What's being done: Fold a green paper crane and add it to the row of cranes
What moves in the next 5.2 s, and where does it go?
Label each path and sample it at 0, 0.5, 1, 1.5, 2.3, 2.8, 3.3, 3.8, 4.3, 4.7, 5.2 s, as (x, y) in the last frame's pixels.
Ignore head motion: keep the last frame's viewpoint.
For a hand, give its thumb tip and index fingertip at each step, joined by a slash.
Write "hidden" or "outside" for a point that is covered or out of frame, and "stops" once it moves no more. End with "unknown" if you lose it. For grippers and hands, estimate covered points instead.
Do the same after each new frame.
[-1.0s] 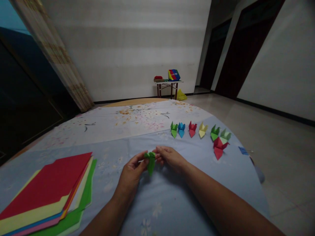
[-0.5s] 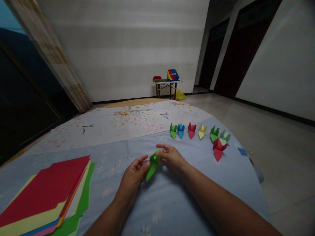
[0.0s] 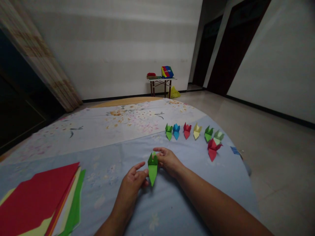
left hand: (149, 169)/(146, 163) (143, 167)/(146, 164) (151, 167)/(150, 176) (149, 167)/(148, 175) (154, 169)/(152, 177) (153, 169)/(152, 177) (154, 171)/(152, 178) (153, 170)/(152, 179) (155, 171)/(152, 180) (156, 171)/(154, 180) (157, 172)/(156, 180)
right hand: (152, 157)/(154, 150) (154, 153)/(153, 148) (153, 153)/(152, 148) (151, 159)/(150, 157) (150, 155)/(155, 161) (152, 154)/(157, 161) (154, 151)/(159, 158) (151, 155)/(158, 161) (154, 153)/(161, 158) stops

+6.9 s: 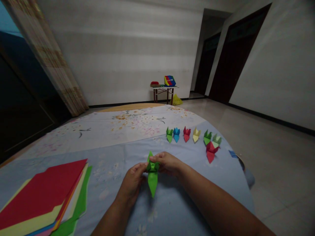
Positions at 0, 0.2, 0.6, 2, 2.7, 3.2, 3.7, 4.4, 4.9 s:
green paper crane: (153, 172) (151, 170) (153, 161) (153, 159) (153, 160) (150, 171) (151, 171) (153, 158) (154, 160)
left hand: (150, 164)/(153, 168) (146, 161)/(150, 164) (151, 163)/(153, 169) (156, 167)/(153, 173) (156, 168)/(153, 174) (148, 162)/(150, 166) (149, 164)/(151, 166) (152, 164)/(153, 168) (154, 167)/(155, 168)
right hand: (150, 158)/(155, 165) (151, 156)/(158, 161) (154, 151)/(161, 157) (155, 150)/(161, 155) (154, 152)/(161, 157) (149, 159)/(156, 163) (150, 158)/(158, 163) (156, 149)/(161, 154) (155, 152)/(160, 157)

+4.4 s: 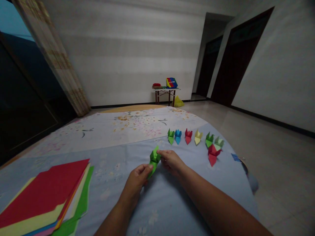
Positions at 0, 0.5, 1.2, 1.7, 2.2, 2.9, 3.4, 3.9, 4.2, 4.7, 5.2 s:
green paper crane: (154, 160) (155, 161) (155, 161) (155, 161) (148, 158) (172, 153) (183, 153) (183, 154) (184, 150) (194, 150) (191, 150)
left hand: (153, 166)/(154, 169) (155, 168)/(156, 170) (155, 168)/(155, 170) (155, 167)/(154, 169) (148, 164)/(148, 166) (145, 162)/(149, 163) (149, 164)/(152, 166) (150, 164)/(154, 167) stops
right hand: (157, 151)/(163, 156) (156, 153)/(161, 159) (157, 151)/(161, 157) (156, 152)/(162, 158) (156, 148)/(156, 151) (176, 150)/(175, 150) (191, 152)/(188, 147) (187, 150)/(185, 150) (189, 146)/(186, 146) (200, 148)/(197, 147) (197, 149)/(194, 147)

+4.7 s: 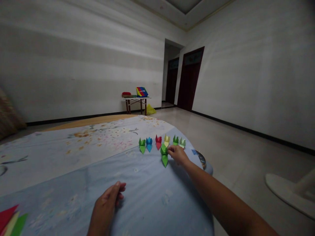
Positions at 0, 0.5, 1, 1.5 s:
right hand: (169, 152)/(166, 152) (167, 154)/(164, 153) (165, 139)/(164, 137) (159, 138)/(158, 138)

